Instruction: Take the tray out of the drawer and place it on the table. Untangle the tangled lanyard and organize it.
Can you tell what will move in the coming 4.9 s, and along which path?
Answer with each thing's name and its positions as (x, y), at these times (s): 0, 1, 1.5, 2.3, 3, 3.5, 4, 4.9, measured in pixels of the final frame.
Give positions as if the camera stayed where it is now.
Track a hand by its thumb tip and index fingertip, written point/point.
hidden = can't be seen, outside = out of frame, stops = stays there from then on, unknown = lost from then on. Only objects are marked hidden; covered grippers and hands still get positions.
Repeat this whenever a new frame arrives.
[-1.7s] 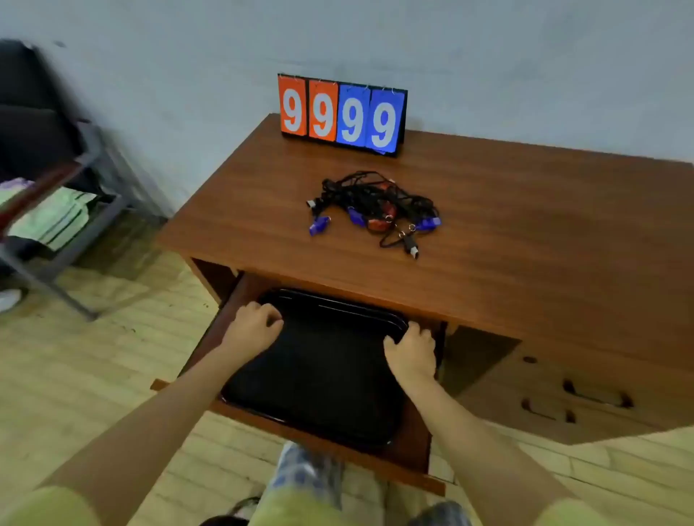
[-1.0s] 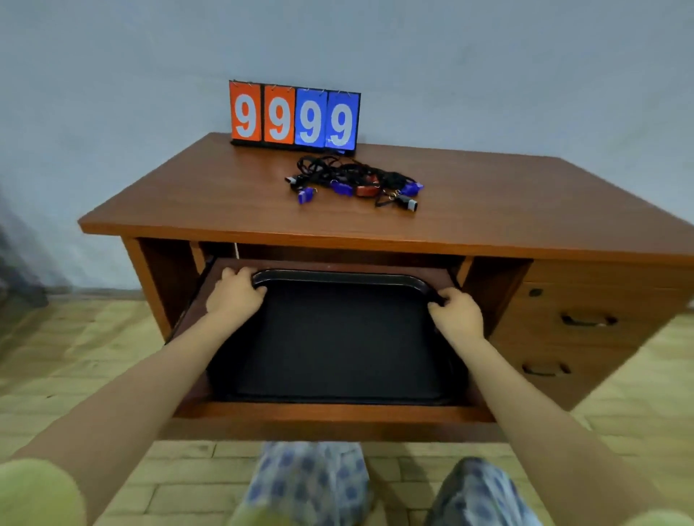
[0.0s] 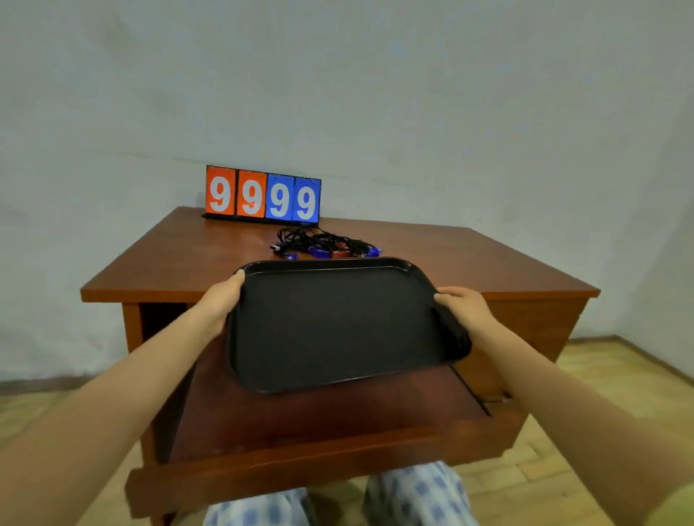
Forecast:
black plastic tray: (345, 322) (207, 240) (219, 241) (247, 240) stops
blue whistle with black lanyard: (291, 256) (291, 256) (291, 256) (291, 256) (320, 258) (342, 259) (361, 239) (369, 253)
tangled bunch of whistle lanyards: (327, 244) (327, 244) (327, 244) (327, 244) (350, 237) (347, 220) (347, 220) (364, 206)
left hand: (246, 268)/(251, 286) (165, 244)/(159, 252) (179, 248)/(169, 277) (296, 245)/(288, 250) (319, 227)/(323, 227) (324, 142)/(327, 145) (263, 145)/(262, 148) (325, 197)/(331, 205)
right hand: (436, 296)/(429, 293) (256, 254)/(252, 247) (269, 246)/(270, 239) (355, 247)/(347, 244) (368, 253)/(366, 242) (322, 194)/(320, 206) (377, 162)/(377, 169) (375, 196)/(372, 202)

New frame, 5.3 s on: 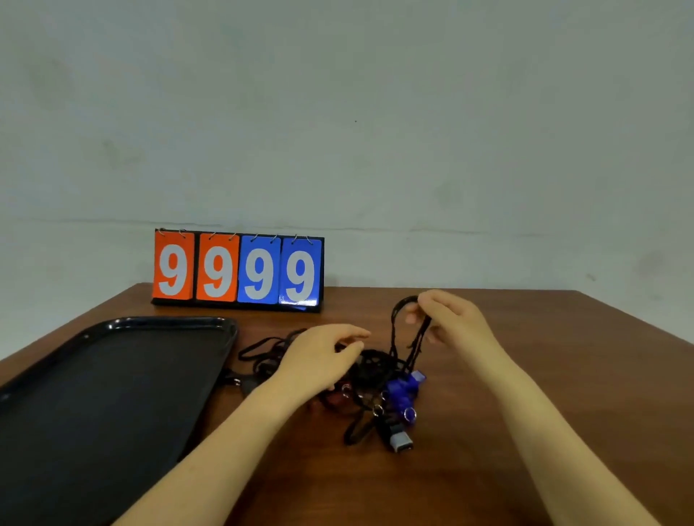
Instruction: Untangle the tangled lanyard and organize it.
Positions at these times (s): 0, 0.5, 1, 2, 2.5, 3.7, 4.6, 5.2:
blue whistle with black lanyard: (400, 396) (400, 395) (362, 350) (301, 345) (302, 328) (346, 308) (342, 341) (333, 333)
left hand: (364, 339)/(374, 327) (389, 365)/(389, 371) (325, 287)/(336, 299) (293, 280)/(298, 270) (295, 281)/(316, 303) (340, 305)/(343, 298) (339, 335)/(349, 322) (323, 327)/(324, 317)
right hand: (420, 296)/(405, 310) (401, 383)/(406, 383) (355, 327)/(351, 330) (418, 308)/(405, 323) (323, 369)/(327, 395) (397, 321)/(386, 324) (367, 314)/(353, 321) (332, 351)/(318, 357)

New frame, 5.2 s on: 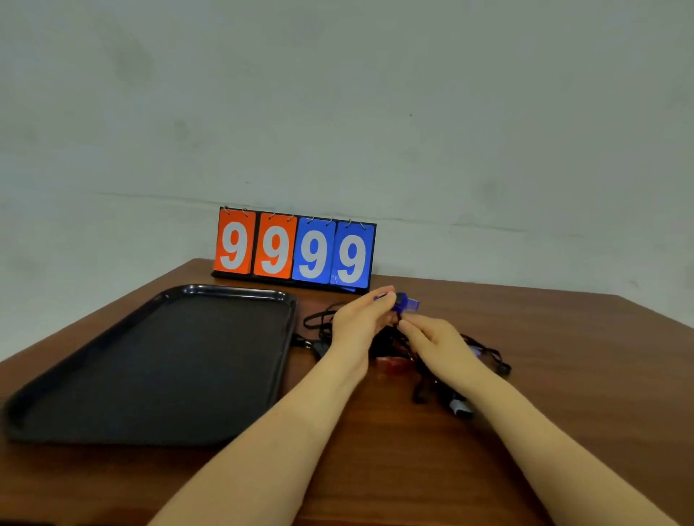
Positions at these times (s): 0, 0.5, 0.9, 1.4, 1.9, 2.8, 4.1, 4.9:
blue whistle with black lanyard: (401, 304) (387, 310) (419, 318) (402, 303) (416, 314) (409, 296) (402, 323) (395, 291)
left hand: (393, 297)/(394, 288) (385, 299)/(388, 285) (416, 313)/(426, 298) (393, 301)/(397, 284) (413, 311)/(423, 295) (395, 290)/(403, 287) (398, 316)/(406, 305) (386, 291)/(389, 284)
right hand: (400, 320)/(384, 326) (411, 311)/(405, 332) (435, 295)/(429, 311) (406, 316)/(400, 330) (429, 295)/(432, 316) (410, 307)/(405, 318) (412, 314)/(411, 335) (406, 316)/(393, 321)

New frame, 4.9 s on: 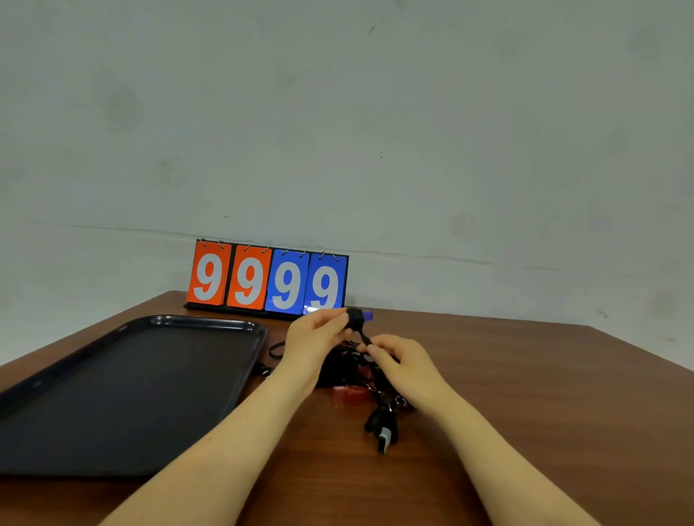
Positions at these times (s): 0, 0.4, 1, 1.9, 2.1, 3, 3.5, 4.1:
blue whistle with black lanyard: (356, 318) (361, 341) (385, 334) (365, 328) (358, 329) (366, 340) stops
left hand: (347, 318)/(350, 310) (353, 334)/(357, 325) (378, 333)/(385, 310) (359, 325)/(368, 324) (354, 322)/(362, 320) (364, 328)/(372, 337) stops
right hand: (366, 343)/(353, 347) (379, 334)/(380, 346) (396, 320)/(388, 333) (385, 341)/(378, 337) (378, 332)/(378, 332) (377, 335)/(371, 335) (375, 331)/(366, 335) (376, 340)/(370, 340)

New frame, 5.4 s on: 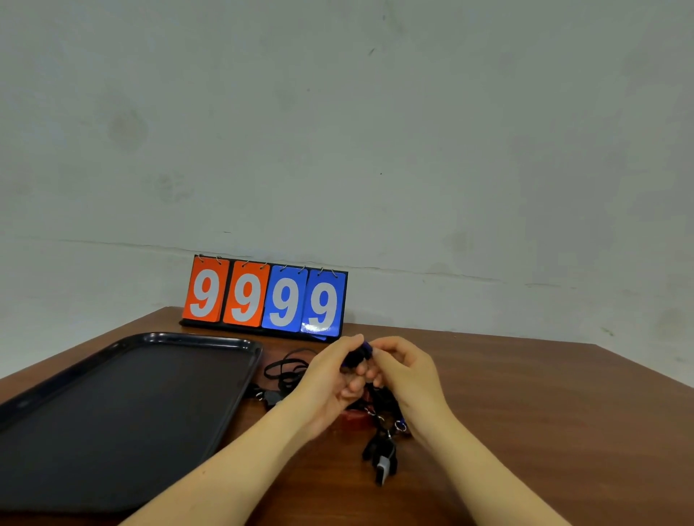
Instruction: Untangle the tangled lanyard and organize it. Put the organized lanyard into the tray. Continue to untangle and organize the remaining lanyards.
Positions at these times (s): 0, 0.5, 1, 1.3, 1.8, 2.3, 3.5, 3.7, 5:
blue whistle with black lanyard: (359, 355) (367, 353) (357, 356) (369, 352) (285, 368) (31, 441) stops
black whistle with black lanyard: (384, 464) (384, 464) (384, 464) (384, 464) (384, 464) (384, 464) (384, 464) (386, 453) (335, 326)
left hand: (367, 339)/(368, 367) (369, 334)/(380, 365) (354, 341)/(372, 357) (355, 339)/(377, 345) (169, 352)/(185, 336) outside (346, 440)/(343, 418) (415, 466)/(383, 412) (325, 305)/(341, 323)
right hand: (371, 354)/(361, 349) (378, 340)/(369, 336) (361, 352)/(355, 339) (366, 351)/(367, 341) (272, 349)/(268, 360) outside/(30, 418) (403, 389)/(382, 385) (429, 423)/(414, 412) (368, 337)/(369, 361)

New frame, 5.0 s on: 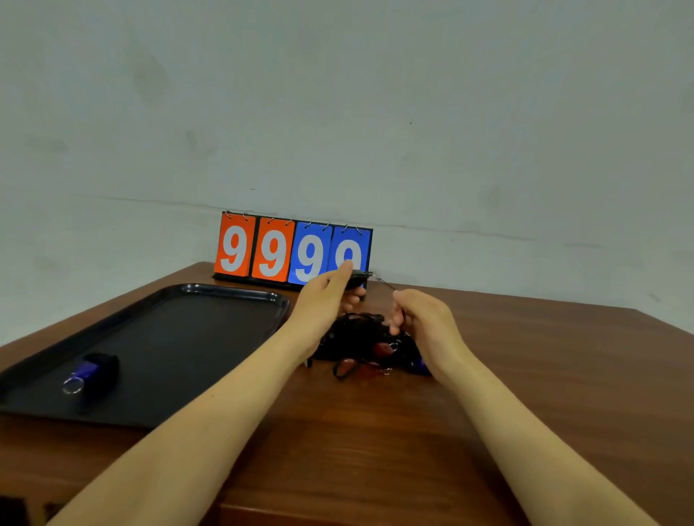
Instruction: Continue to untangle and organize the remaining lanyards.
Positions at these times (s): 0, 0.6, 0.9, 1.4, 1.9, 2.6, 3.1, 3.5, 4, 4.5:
black whistle with black lanyard: (357, 280) (303, 265) (307, 270) (303, 274) (300, 277) (297, 286) (291, 291) (315, 309) (351, 334) (325, 301)
tangled bunch of whistle lanyards: (363, 344) (363, 344) (363, 344) (363, 344) (384, 348) (363, 345) (408, 328) (397, 346) (396, 339) (372, 351)
left hand: (348, 259)/(364, 278) (287, 252)/(305, 261) (305, 267)/(311, 266) (392, 297)/(400, 338) (304, 253)/(307, 259) (292, 262)/(299, 278) (278, 262)/(288, 275) (380, 301)/(389, 292) (364, 294)/(372, 317) (332, 268)/(337, 282)
right hand: (390, 291)/(391, 315) (475, 251)/(467, 252) (453, 263)/(435, 263) (404, 294)/(395, 313) (396, 318)/(403, 329) (367, 310)/(373, 334) (445, 267)/(427, 277) (405, 277)/(388, 288) (412, 277)/(416, 303) (375, 329)/(377, 345)

